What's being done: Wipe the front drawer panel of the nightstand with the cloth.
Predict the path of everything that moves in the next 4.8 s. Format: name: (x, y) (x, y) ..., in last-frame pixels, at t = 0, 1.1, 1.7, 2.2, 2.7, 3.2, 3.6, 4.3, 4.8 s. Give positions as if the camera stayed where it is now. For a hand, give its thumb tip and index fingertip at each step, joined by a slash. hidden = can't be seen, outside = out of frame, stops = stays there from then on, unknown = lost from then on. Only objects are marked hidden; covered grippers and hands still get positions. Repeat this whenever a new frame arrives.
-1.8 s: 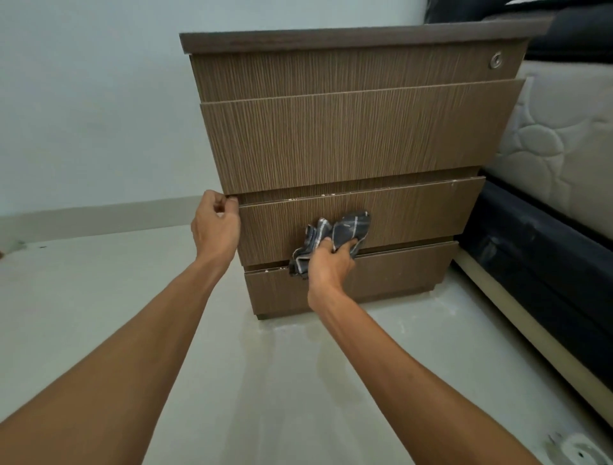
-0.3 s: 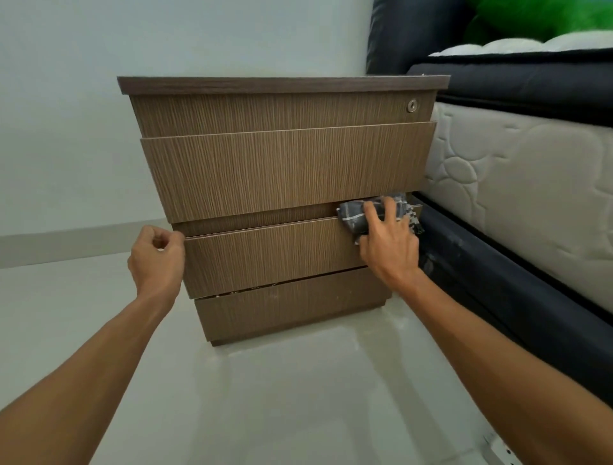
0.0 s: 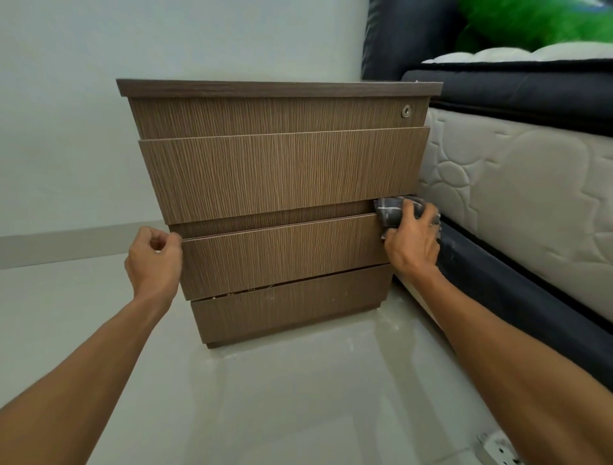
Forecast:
dark gray plaid cloth: (402, 211) (253, 267) (248, 271) (260, 247) (250, 303) (249, 301) (214, 304) (231, 309) (364, 278)
left hand: (171, 234)/(171, 240) (169, 237)/(168, 243) (169, 234)/(169, 242) (169, 233)/(168, 241) (176, 242)/(172, 244) (169, 249)/(169, 261) (186, 322)/(189, 299) (182, 322)/(190, 304) (184, 314)/(191, 305)
right hand: (392, 232)/(404, 206) (258, 259)/(279, 268) (258, 265)/(265, 263) (247, 256)/(268, 244) (248, 332)/(246, 315) (248, 330)/(249, 312) (212, 328)/(209, 309) (220, 334)/(218, 300) (353, 304)/(353, 272)

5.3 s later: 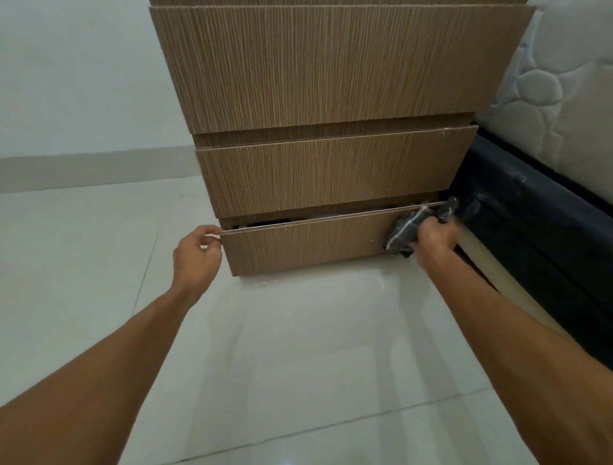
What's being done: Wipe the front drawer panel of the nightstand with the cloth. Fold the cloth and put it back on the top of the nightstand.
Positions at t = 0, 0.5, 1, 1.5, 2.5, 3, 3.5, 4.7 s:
dark gray plaid cloth: (421, 224) (275, 256) (296, 255) (435, 227) (377, 228) (431, 206) (407, 213) (316, 246)
left hand: (212, 240)/(221, 232) (208, 247)/(222, 233) (206, 251)/(219, 232) (211, 248)/(222, 234) (216, 239)/(220, 233) (220, 231)/(218, 231) (219, 230)/(216, 229) (284, 230)/(289, 240)
right hand: (423, 216)/(431, 209) (280, 249)/(281, 242) (313, 247)/(310, 242) (443, 230)/(456, 219) (385, 225)/(396, 223) (440, 207)/(443, 199) (421, 208)/(411, 201) (341, 234)/(324, 231)

